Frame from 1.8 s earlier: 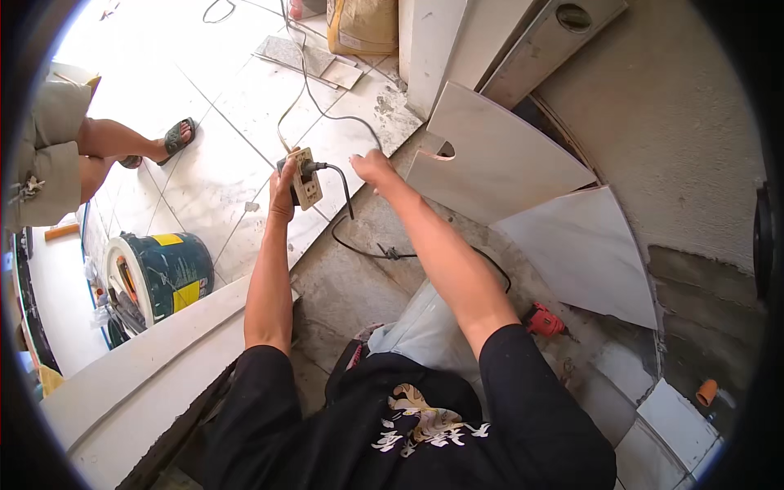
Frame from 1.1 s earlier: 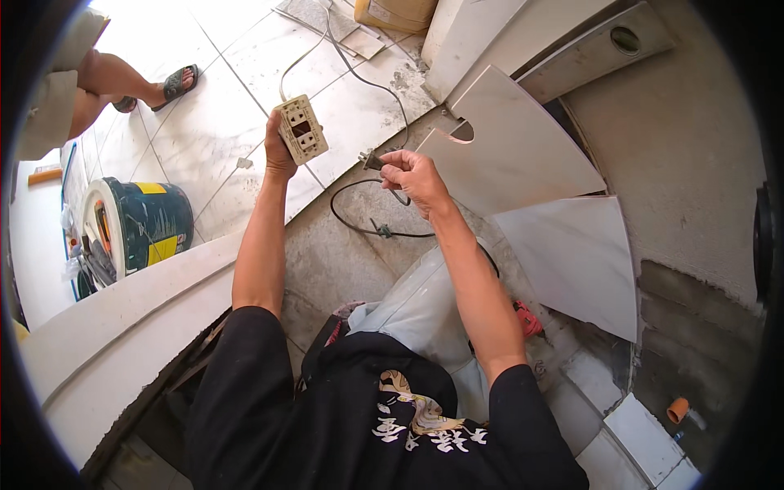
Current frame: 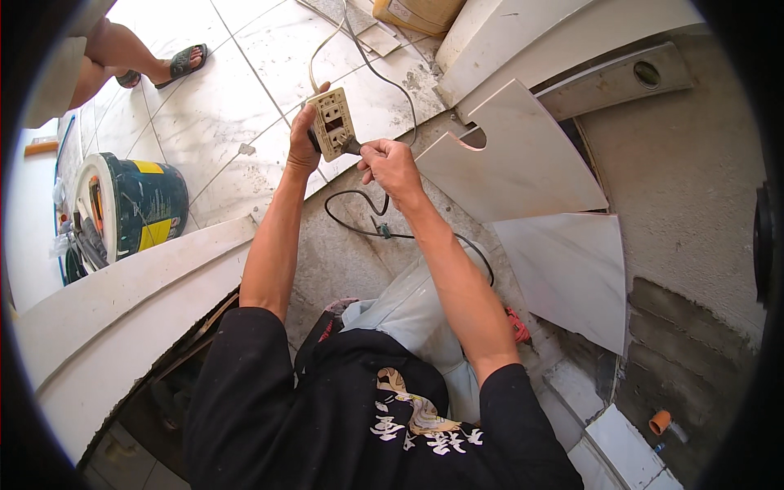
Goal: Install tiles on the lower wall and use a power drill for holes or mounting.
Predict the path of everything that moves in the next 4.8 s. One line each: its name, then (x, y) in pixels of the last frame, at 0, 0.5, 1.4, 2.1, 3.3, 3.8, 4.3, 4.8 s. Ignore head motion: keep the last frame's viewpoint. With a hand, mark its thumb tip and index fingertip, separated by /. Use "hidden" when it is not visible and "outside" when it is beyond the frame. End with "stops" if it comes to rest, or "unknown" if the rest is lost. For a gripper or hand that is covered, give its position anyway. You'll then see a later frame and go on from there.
cream extension socket box: (332, 124) (338, 123) (323, 143) stops
black drill power plug: (350, 146) (352, 154) (391, 167) (407, 226) (410, 250) stops
left hand: (308, 104)/(330, 88) (315, 109)/(328, 88) (346, 144)/(349, 136) (389, 228)/(394, 221) (399, 255)/(393, 247) (399, 257)/(398, 243) (407, 275)/(408, 256) (405, 267)/(395, 256)
right hand: (363, 148)/(359, 151) (362, 158)/(353, 158) (399, 173)/(391, 173) (415, 233)/(403, 245) (420, 257)/(406, 265) (422, 255)/(408, 266) (421, 266)/(416, 281) (420, 261)/(412, 272)

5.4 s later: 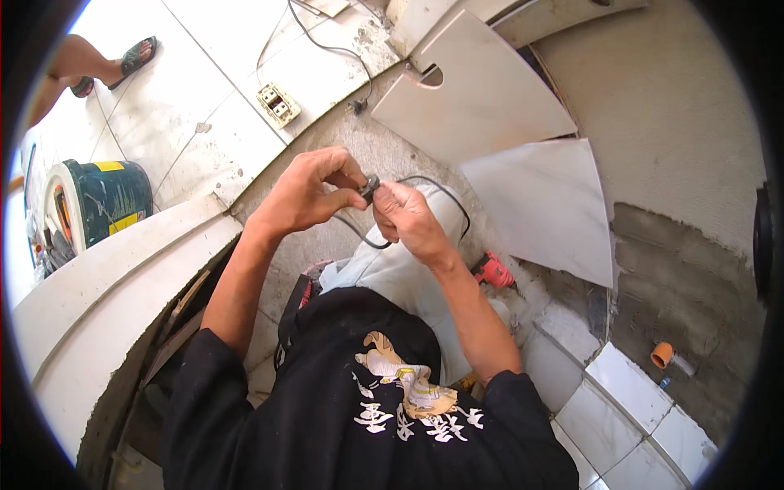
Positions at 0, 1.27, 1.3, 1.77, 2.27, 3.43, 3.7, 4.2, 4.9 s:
cream extension socket box: (278, 105) (298, 95) (299, 94) (310, 88) (308, 91) (270, 72) (281, 81) (281, 81) (297, 86)
black drill power plug: (370, 187) (317, 106) (317, 106) (325, 104) (319, 107) (264, 67) (277, 76) (277, 76) (296, 83)
left hand: (360, 205)/(357, 184) (286, 72)/(288, 79) (286, 71)/(286, 79) (296, 74)/(284, 74) (292, 80)/(285, 79) (267, 82)/(263, 76) (266, 130)/(252, 129) (249, 146)/(241, 138) (305, 85)/(304, 79)
right hand: (381, 187)/(371, 206) (326, 109)/(326, 124) (326, 108)/(327, 124) (333, 108)/(332, 118) (328, 106)/(328, 119) (458, 262)/(477, 271) (452, 266)/(459, 274) (453, 269)/(457, 275) (461, 278)/(469, 283)

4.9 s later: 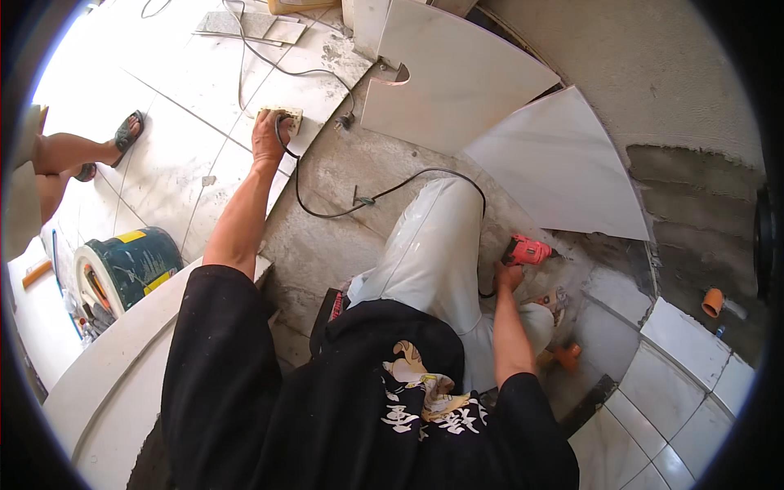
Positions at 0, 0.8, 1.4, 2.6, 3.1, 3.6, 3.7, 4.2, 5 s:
cream extension socket box: (282, 121) (290, 121) (288, 121) (288, 120) (278, 119) (294, 119) stops
black drill power plug: (281, 119) (294, 123) (297, 120) (290, 108) (274, 112) (287, 115) (291, 110) (282, 115) (282, 115)
left hand: (288, 119)/(285, 113) (281, 143)/(263, 132) (308, 137)/(257, 123) (317, 134)/(266, 121) (318, 137)/(266, 122) (320, 139)/(271, 123) (318, 136)/(276, 120) (287, 137)/(256, 119) (445, 256)/(438, 200)
right hand: (496, 263)/(506, 265) (502, 268)/(514, 269) (300, 124)/(296, 112) (297, 104)/(299, 97) (283, 111)/(283, 108) (368, 143)/(368, 132) (446, 181)/(447, 176) (492, 268)/(507, 272) (486, 265)/(498, 263)

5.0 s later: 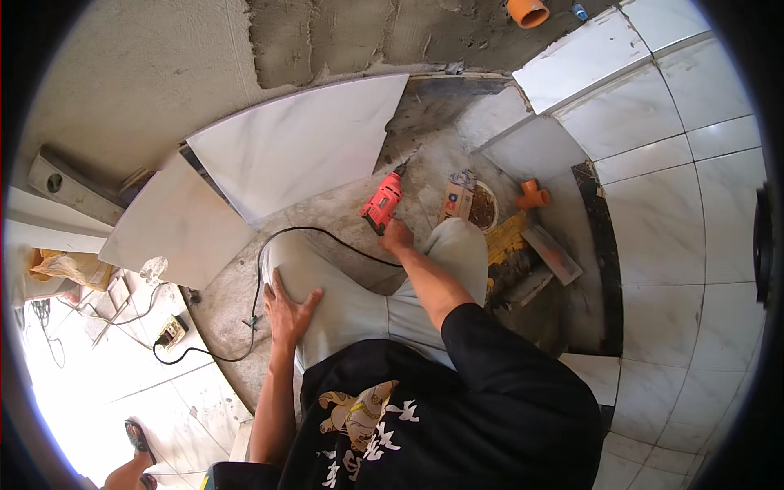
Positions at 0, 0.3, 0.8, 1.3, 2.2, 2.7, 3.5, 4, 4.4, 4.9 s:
black drill power plug: (164, 338) (164, 338) (164, 338) (163, 343) (140, 367) (255, 319) (351, 346) (312, 301) (233, 297) hidden
red power drill: (383, 200) (379, 196) (396, 190) (395, 191) (396, 191) (384, 199) stops
left hand: (318, 294)/(273, 271) (306, 295)/(270, 276) (170, 344)/(162, 353) (163, 334)/(166, 341) (147, 367)/(148, 354) (265, 319)/(252, 311) (344, 335)/(328, 311) (322, 323)/(306, 308) (254, 310)/(233, 291) (203, 281)/(164, 261)
right hand: (381, 240)/(388, 226) (381, 238)/(385, 225) (395, 226)/(405, 216) (400, 223)/(411, 215) (402, 213)/(402, 214) (347, 259)/(338, 267) (378, 331)/(351, 311) (305, 283)/(313, 275) (214, 273)/(223, 280) unknown

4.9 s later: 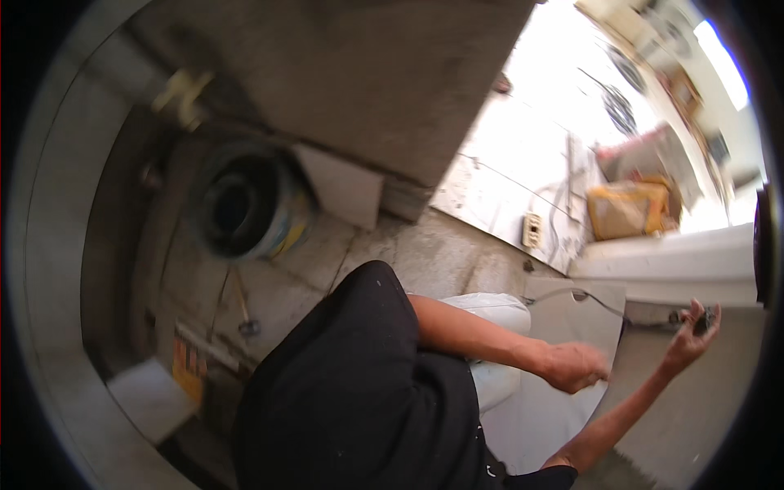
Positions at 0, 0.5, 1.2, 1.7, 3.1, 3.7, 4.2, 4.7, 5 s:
black drill power plug: (702, 321) (657, 276) (494, 337) (507, 344) (533, 348) (479, 323) (514, 284) (525, 303) (520, 319)
yellow-handled pliers: hidden hidden (358, 47) hidden (600, 272) (460, 345) (505, 365) (490, 364) (480, 365)
left hand: (585, 391)/(605, 383) (502, 256)/(505, 254) (550, 144)/(551, 145) (328, 52)/(317, 49) (587, 149)/(584, 146) (484, 319)/(488, 321) (513, 273)/(504, 288) (514, 308)/(524, 295) (512, 312)/(529, 308)
right hand: (698, 308)/(712, 302) (649, 269)/(655, 260) (487, 338)/(492, 337) (501, 342)/(506, 346) (528, 343)/(527, 343) (467, 377)/(469, 334) (489, 388)/(512, 357) (483, 404)/(491, 392) (483, 415)/(485, 399)

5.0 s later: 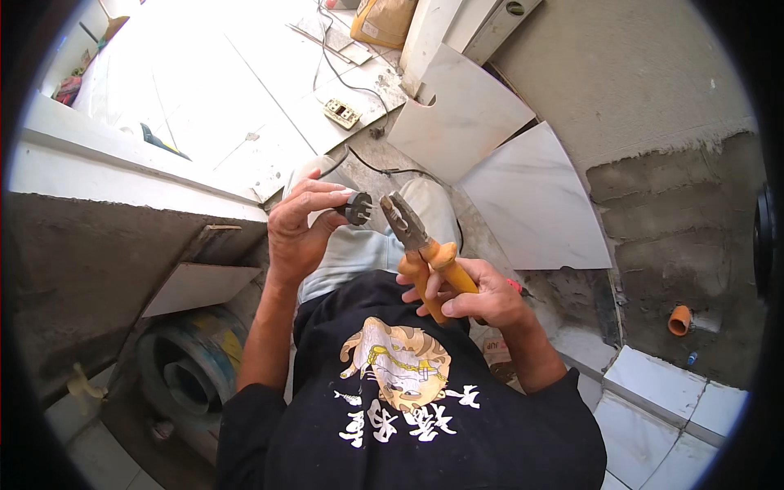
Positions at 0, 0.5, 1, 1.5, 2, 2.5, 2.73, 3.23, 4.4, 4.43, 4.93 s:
black drill power plug: (356, 207) (372, 216) (356, 215) (354, 216) (354, 223) (347, 223) (337, 199) (343, 198) (325, 194) (327, 195) (337, 202)
yellow-handled pliers: (424, 252) (434, 271) (412, 273) (408, 276) (412, 279) (407, 276) (406, 272) (393, 263) (397, 267) (397, 267) (397, 260)
left hand: (345, 212)/(345, 192) (349, 209)/(374, 204) (328, 202)/(359, 187) (334, 190)/(357, 206) (335, 192)/(358, 212) (329, 191)/(352, 209) (316, 177)/(342, 190) (321, 172)/(348, 186) (302, 171)/(328, 184) (304, 171)/(330, 184) (318, 173)/(340, 192)
right hand: (450, 309)/(432, 296) (472, 322)/(443, 309) (438, 323)/(398, 299) (424, 330)/(384, 308) (421, 337)/(379, 303) (419, 331)/(378, 305) (428, 325)/(404, 315) (418, 319)/(395, 306) (418, 324)/(396, 313) (418, 324)/(395, 312) (412, 315)/(379, 291)

